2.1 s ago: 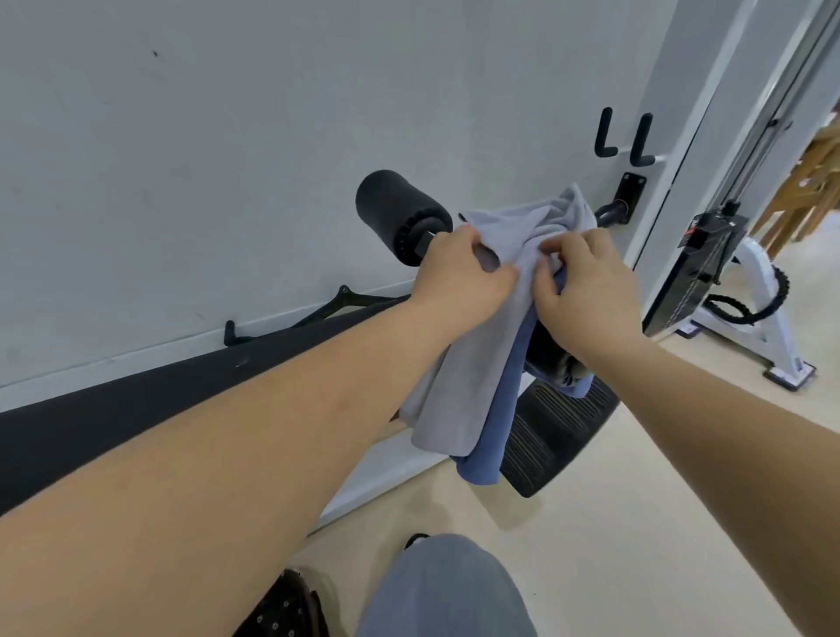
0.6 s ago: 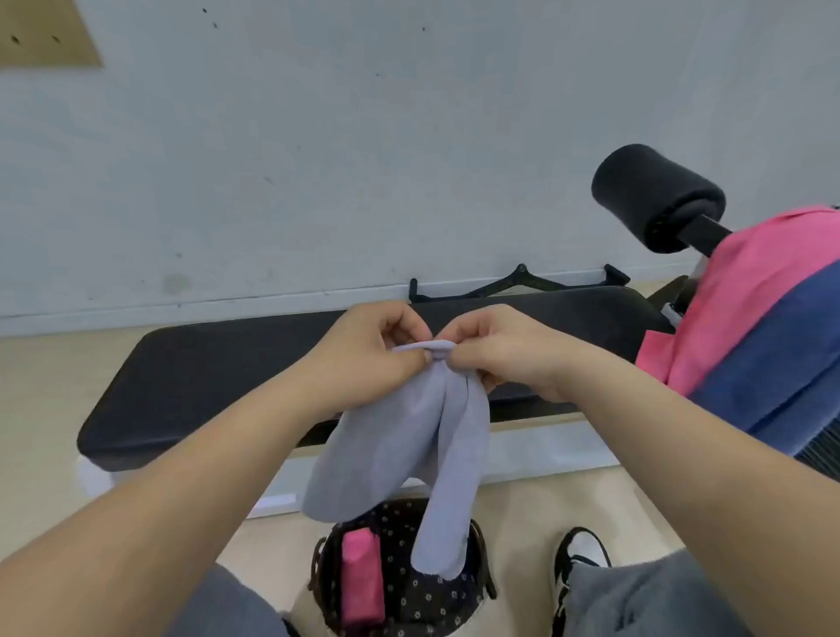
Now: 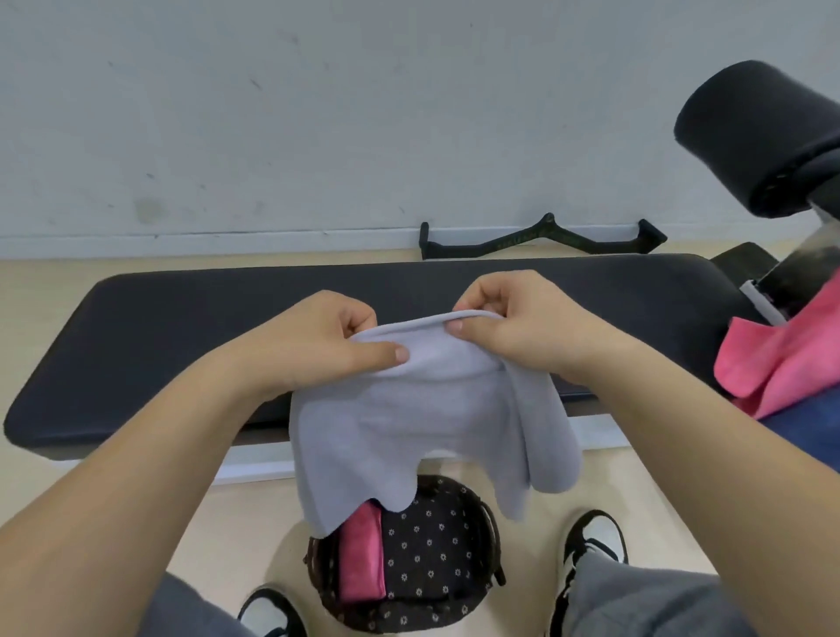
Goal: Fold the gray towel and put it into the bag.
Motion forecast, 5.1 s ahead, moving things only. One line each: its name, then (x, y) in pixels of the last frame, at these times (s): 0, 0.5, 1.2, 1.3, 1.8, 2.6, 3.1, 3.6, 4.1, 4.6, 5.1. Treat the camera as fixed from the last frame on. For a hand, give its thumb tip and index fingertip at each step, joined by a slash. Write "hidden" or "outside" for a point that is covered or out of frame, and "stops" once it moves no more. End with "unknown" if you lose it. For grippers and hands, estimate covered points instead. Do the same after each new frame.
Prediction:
gray towel: (430, 401) (459, 393) (544, 406) (534, 407) (426, 364) (440, 357) (481, 369) (515, 363) (530, 365) (557, 370) (567, 360)
left hand: (405, 354)/(354, 357) (442, 398)/(393, 392) (479, 395)/(449, 371) (445, 412)/(423, 382) (220, 294)/(251, 301) (425, 294)/(432, 277) (605, 279)/(576, 281) (614, 263)/(612, 259) (626, 248)/(618, 223) (619, 253)/(615, 255) (654, 230)/(638, 242)
right hand: (451, 322)/(459, 326) (546, 299)/(524, 284) (654, 284)/(643, 289) (676, 285)/(660, 288) (538, 284)/(533, 280) (624, 288)/(629, 269) (645, 309)/(654, 308) (674, 309)/(695, 299) (720, 350)/(701, 340) (718, 347)/(722, 356) (721, 349)/(732, 363)

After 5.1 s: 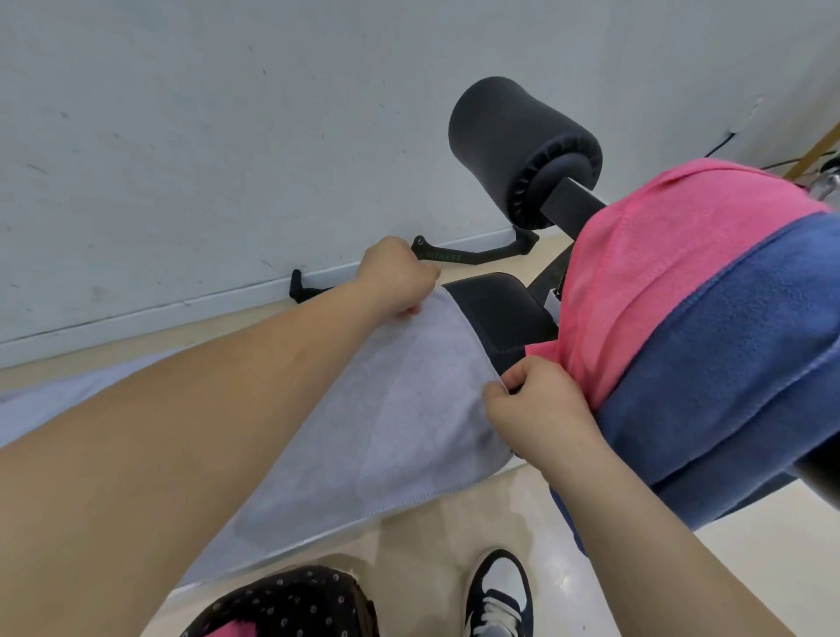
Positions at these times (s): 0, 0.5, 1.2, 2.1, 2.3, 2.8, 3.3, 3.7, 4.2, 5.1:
gray towel: (348, 433) (371, 436) (167, 477) (163, 475) (180, 481) (170, 505) (182, 512) (140, 530) (214, 534) (174, 545)
left hand: (432, 263)/(418, 278) (458, 272)/(462, 295) (147, 312)/(180, 322) (69, 461)/(32, 502) (84, 455)/(55, 484) (71, 437)/(58, 411) (45, 530)/outside (3, 541)/outside (116, 503)/(86, 505) (51, 557)/(29, 555)
right hand: (497, 386)/(504, 402) (499, 361)/(501, 376) (184, 457)/(149, 472) (223, 427)/(244, 419) (255, 441)/(273, 444) (229, 431)/(230, 433) (216, 392)/(239, 384) (226, 415)/(212, 390) (291, 419)/(295, 426) (276, 419)/(279, 412)

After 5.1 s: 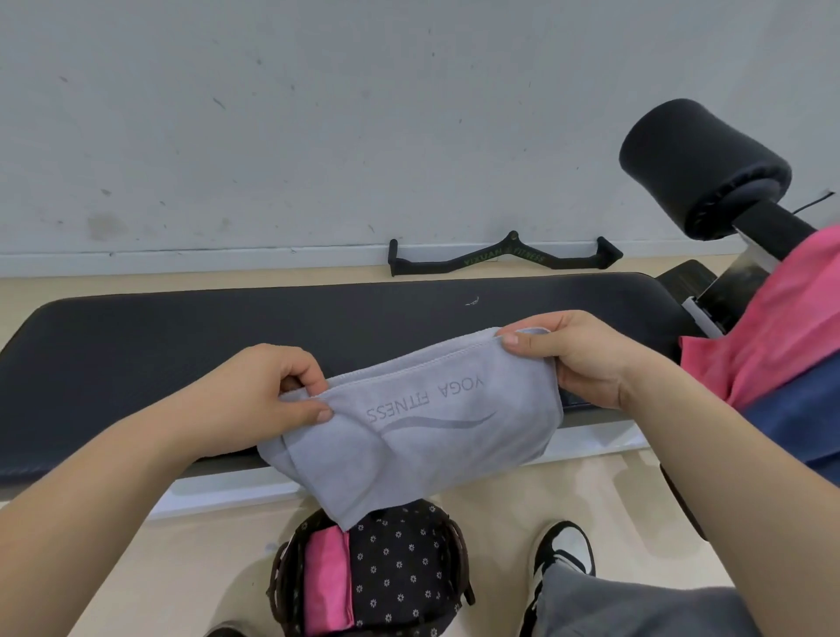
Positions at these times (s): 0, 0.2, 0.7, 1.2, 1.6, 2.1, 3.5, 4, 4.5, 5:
gray towel: (420, 423) (420, 426) (403, 433) (387, 436) (385, 427) (405, 374) (392, 351) (420, 393) (408, 366) (407, 370)
left hand: (330, 410)/(319, 404) (326, 416)/(304, 417) (291, 395)/(277, 396) (245, 374)/(237, 390) (202, 336)/(218, 352) (276, 269)/(285, 279) (256, 414)/(297, 416) (266, 363)/(290, 381) (307, 325)/(306, 330) (315, 345)/(307, 341)
right hand: (506, 345)/(496, 342) (508, 354)/(507, 349) (524, 359)/(524, 361) (535, 346)/(541, 351) (558, 303)/(551, 320) (493, 271)/(492, 265) (530, 399)/(492, 406) (552, 365)/(532, 380) (506, 301)/(496, 304) (489, 295)/(499, 275)

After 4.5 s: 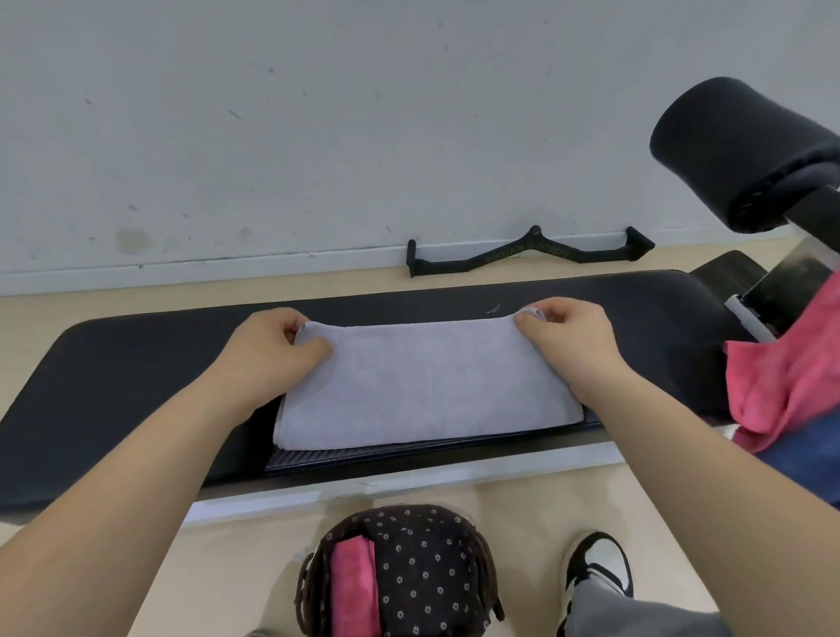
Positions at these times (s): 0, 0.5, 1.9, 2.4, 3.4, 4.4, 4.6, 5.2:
gray towel: (427, 381) (425, 386) (476, 379) (447, 378) (477, 401) (404, 585) (402, 619) (393, 576)
left hand: (321, 341)/(320, 347) (329, 362)/(321, 359) (451, 324)/(453, 318) (424, 361)/(406, 365) (483, 371)/(464, 329) (400, 552)/(395, 502) (378, 604)/(369, 582) (363, 591)/(370, 580)
right hand: (529, 309)/(518, 312) (510, 305)/(521, 282) (501, 352)/(511, 365) (455, 407)/(459, 340) (498, 347)/(497, 365) (434, 631)/(403, 588) outside/(416, 608) (406, 600)/(406, 588)

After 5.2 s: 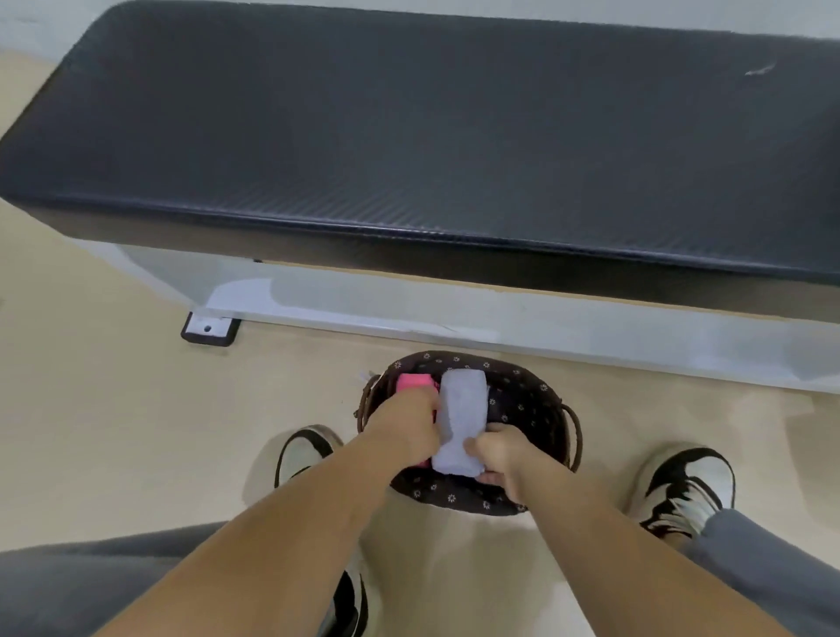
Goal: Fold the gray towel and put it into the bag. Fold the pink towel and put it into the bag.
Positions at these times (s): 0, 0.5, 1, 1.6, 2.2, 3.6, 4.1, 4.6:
pink towel: outside outside outside outside outside (573, 240) (586, 273) (576, 358)
left hand: (428, 424)/(435, 417) (432, 453)/(466, 402) (536, 389)/(555, 361) unknown
right hand: (467, 446)/(467, 435) (496, 434)/(488, 427) (604, 374)/(587, 381) unknown

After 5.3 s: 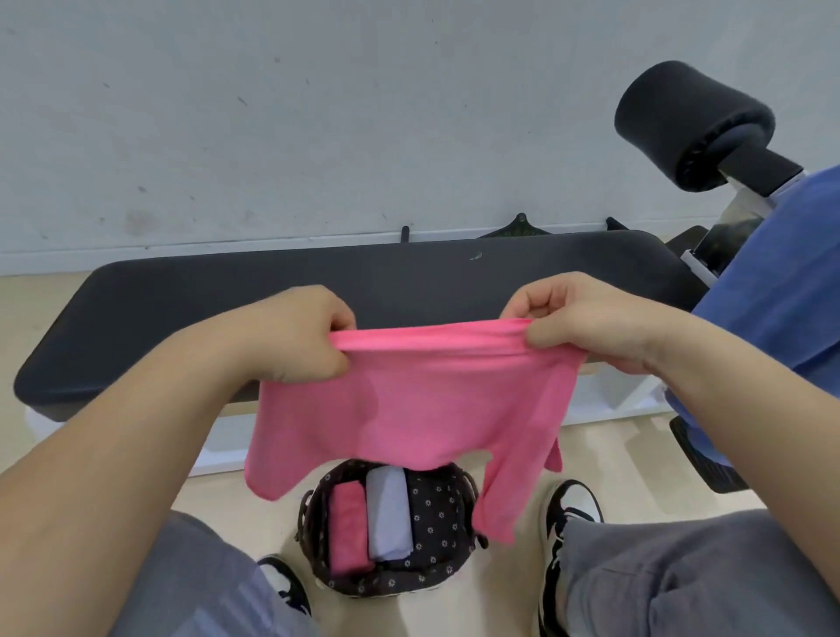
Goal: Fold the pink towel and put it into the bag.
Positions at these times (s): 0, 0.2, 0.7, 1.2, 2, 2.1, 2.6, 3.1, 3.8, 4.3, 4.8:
pink towel: (427, 394) (420, 357) (391, 342) (368, 305) (383, 299) (394, 291) (531, 311) (553, 319) (591, 303) (449, 288) (402, 290)
left hand: (326, 359)/(333, 367) (275, 300)/(298, 310) (187, 286)/(182, 306) (226, 228)/(220, 213) (525, 295)/(533, 260) (534, 287)/(547, 246) (581, 181)/(591, 185) (625, 250)/(599, 256) (656, 187)/(664, 191) (425, 206)/(445, 201) (301, 247)/(301, 244)
right hand: (533, 348)/(509, 342) (560, 311)/(544, 312) (523, 267)/(517, 249) (457, 218)/(455, 205) (558, 279)/(563, 287) (564, 263)/(567, 274) (626, 276)/(621, 299) (612, 307)/(637, 319) (683, 246)/(686, 269) (463, 251)/(477, 273) (310, 304)/(320, 326)

